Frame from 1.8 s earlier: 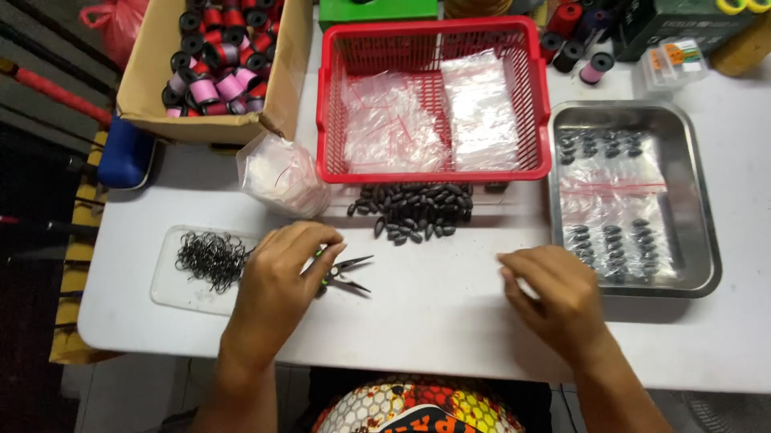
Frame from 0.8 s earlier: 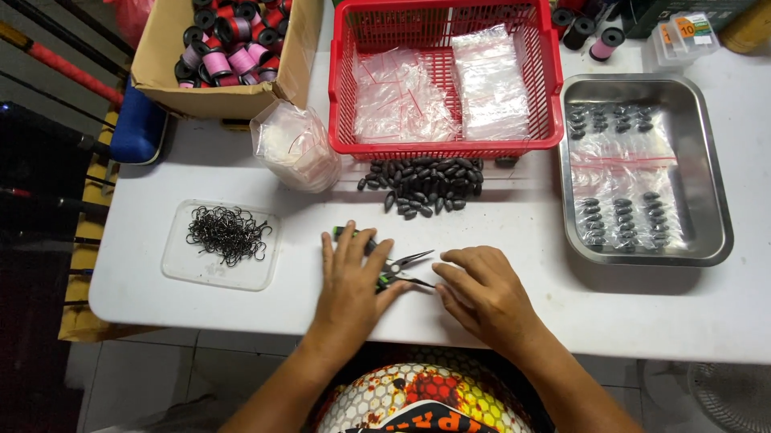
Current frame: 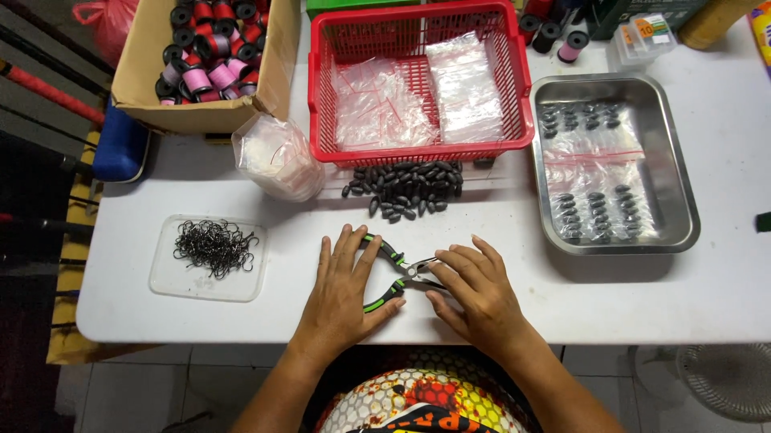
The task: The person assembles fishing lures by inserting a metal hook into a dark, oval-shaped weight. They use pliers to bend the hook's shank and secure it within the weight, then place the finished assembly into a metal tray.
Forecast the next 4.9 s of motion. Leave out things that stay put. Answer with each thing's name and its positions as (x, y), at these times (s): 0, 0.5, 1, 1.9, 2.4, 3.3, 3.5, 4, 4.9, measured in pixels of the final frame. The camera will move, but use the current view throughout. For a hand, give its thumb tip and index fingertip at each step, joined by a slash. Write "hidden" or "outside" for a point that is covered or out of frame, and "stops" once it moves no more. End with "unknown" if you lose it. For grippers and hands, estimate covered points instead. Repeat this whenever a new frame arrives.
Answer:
dark oval fishing weight: hidden hidden hidden hidden (348, 191) (420, 153) (412, 152) stops
left hand: (408, 302)/(381, 236) (404, 298)/(380, 237) (403, 302)/(381, 240) (332, 197)/(341, 191) (347, 201)/(348, 187) (430, 158)/(419, 147) (418, 152)/(411, 143) (432, 159)/(426, 146) (426, 159)/(412, 153)
right hand: (425, 291)/(427, 265) (451, 281)/(448, 271) (504, 277)/(495, 262) (523, 122)/(526, 130) (487, 147)/(503, 143) (498, 137)/(504, 140) (503, 128)/(508, 133) (518, 129)/(512, 128) (510, 124)/(504, 119)

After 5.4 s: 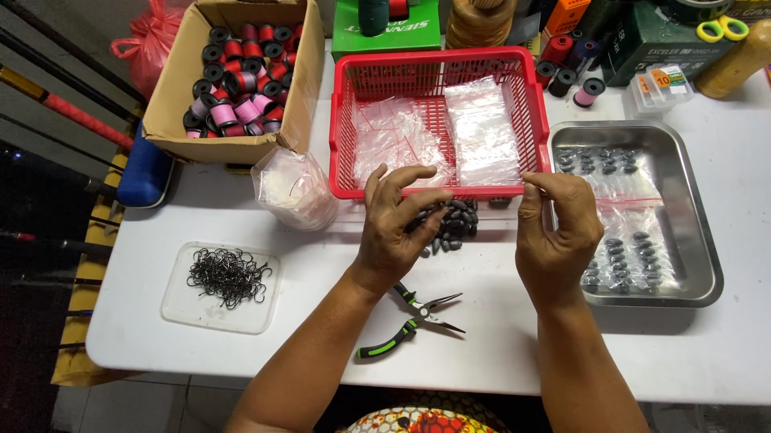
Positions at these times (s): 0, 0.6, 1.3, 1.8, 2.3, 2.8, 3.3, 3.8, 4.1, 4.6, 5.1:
dark oval fishing weight: (441, 206) (445, 204) hidden hidden hidden (426, 186) (412, 203) stops
thin clear fishing line: (512, 180) (456, 206) (497, 210) (495, 190) (490, 211) (670, 137) (597, 142) (636, 133) (647, 139) (652, 143) (639, 146)
left hand: (447, 211)/(449, 198) (450, 212)/(433, 205) (667, 102)/(651, 66) unknown
right hand: (532, 182)/(524, 177) (460, 214)/(456, 206) (497, 209)/(492, 213) (502, 195)/(496, 193) (495, 218)/(492, 215) (676, 138)/(668, 138) (603, 147)/(597, 138) (638, 143)/(634, 130) (651, 149)/(648, 136) (659, 152)/(653, 140) (645, 150)/(634, 144)

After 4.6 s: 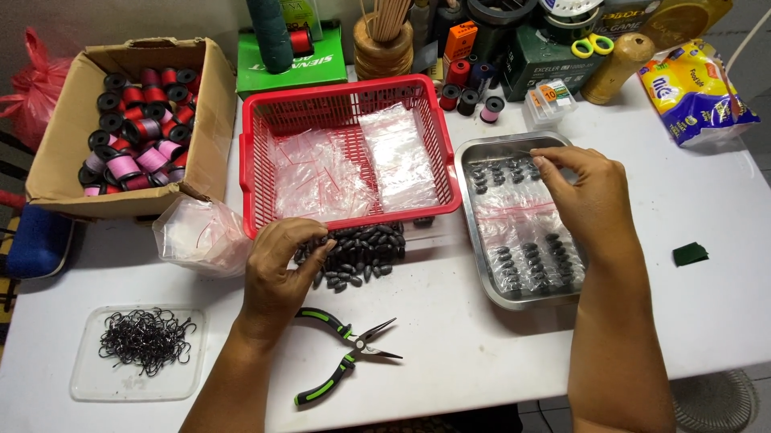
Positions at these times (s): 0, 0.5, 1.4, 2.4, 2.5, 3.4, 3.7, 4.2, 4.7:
dark oval fishing weight: (324, 239) (324, 239) (326, 240) (348, 241) (343, 243) (356, 247) (359, 246) stops
thin clear fishing line: (532, 154) (520, 159) (531, 158) (436, 168) (430, 173) (395, 234) (391, 240) (381, 248) (376, 249)
left hand: (330, 244)/(324, 232) (330, 241)/(325, 233) (332, 247)/(325, 235) (358, 245)/(348, 234) (354, 246)/(345, 235) (366, 249)/(357, 241) (367, 246)/(360, 238) (367, 245)/(360, 236) (373, 253)/(367, 240)
right hand: (539, 161)/(533, 151) (526, 161)/(517, 157) (536, 160)/(530, 160) (452, 171)/(438, 164) (448, 181)/(434, 176) (409, 236)/(401, 229) (405, 240)/(397, 232) (395, 254)/(389, 244) (388, 252)/(381, 242)

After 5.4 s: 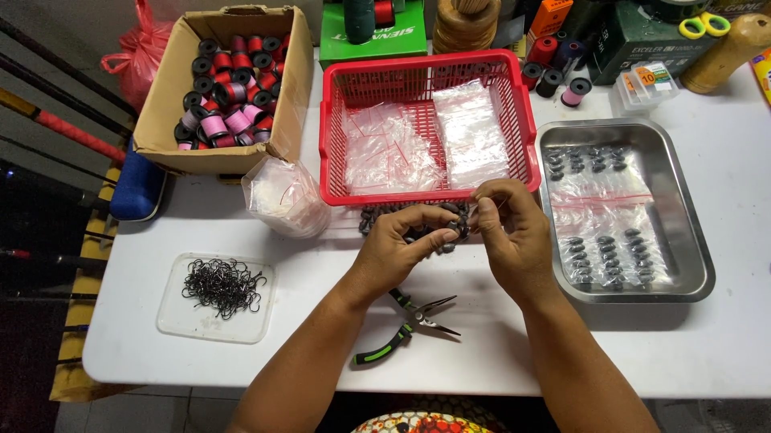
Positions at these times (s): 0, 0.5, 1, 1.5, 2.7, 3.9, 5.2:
dark oval fishing weight: (454, 226) (455, 225) (455, 228) (447, 229) (456, 228) (456, 232) (441, 217)
thin clear fishing line: (470, 207) (471, 209) (471, 211) (466, 209) (480, 228) (474, 211) (455, 219)
left hand: (459, 236)/(460, 218) (457, 234)/(459, 217) (461, 237)/(461, 219) (454, 238)/(442, 214) (456, 231)/(455, 220) (461, 242)/(462, 225) (445, 220)/(436, 211)
right hand: (487, 199)/(480, 201) (487, 197)/(478, 203) (484, 197)/(478, 204) (474, 206)/(476, 209) (481, 206)/(484, 208) (479, 206)/(481, 211) (471, 226)/(461, 219)

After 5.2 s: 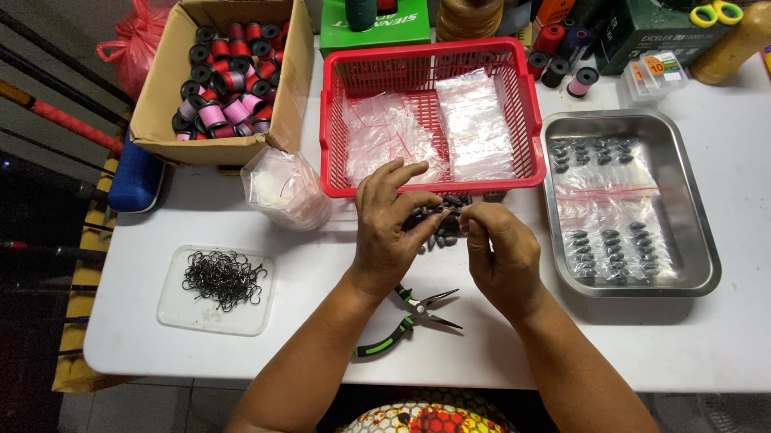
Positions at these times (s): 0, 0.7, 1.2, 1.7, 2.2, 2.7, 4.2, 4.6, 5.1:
right hand: (474, 218)/(464, 211) (456, 223)/(446, 216) (452, 220)/(444, 214) (454, 222)/(445, 217) (452, 220)/(445, 214) (454, 221)/(446, 215) (473, 220)/(459, 215) (458, 223)/(449, 216) (461, 221)/(451, 214)

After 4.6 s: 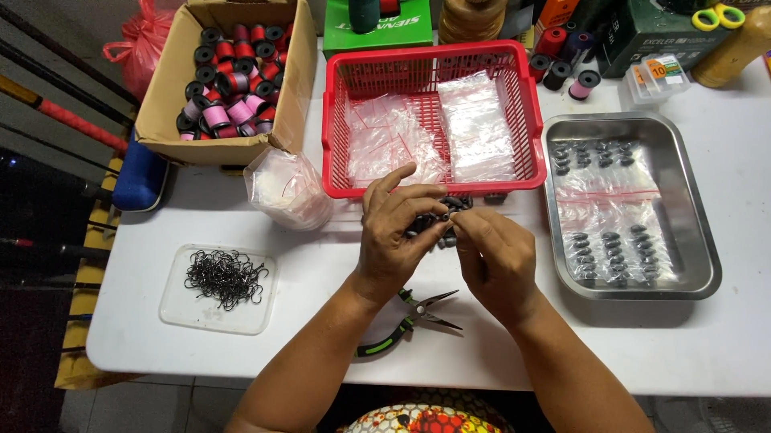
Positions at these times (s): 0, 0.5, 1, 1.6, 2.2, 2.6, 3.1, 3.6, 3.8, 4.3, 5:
right hand: (458, 224)/(449, 217) (461, 222)/(451, 214) (460, 223)/(450, 216) (476, 225)/(459, 216) (470, 228)/(457, 220) (470, 229)/(456, 219) (458, 229)/(448, 219) (453, 228)/(445, 225) (457, 230)/(449, 225) (471, 227)/(459, 217) (468, 228)/(457, 221)

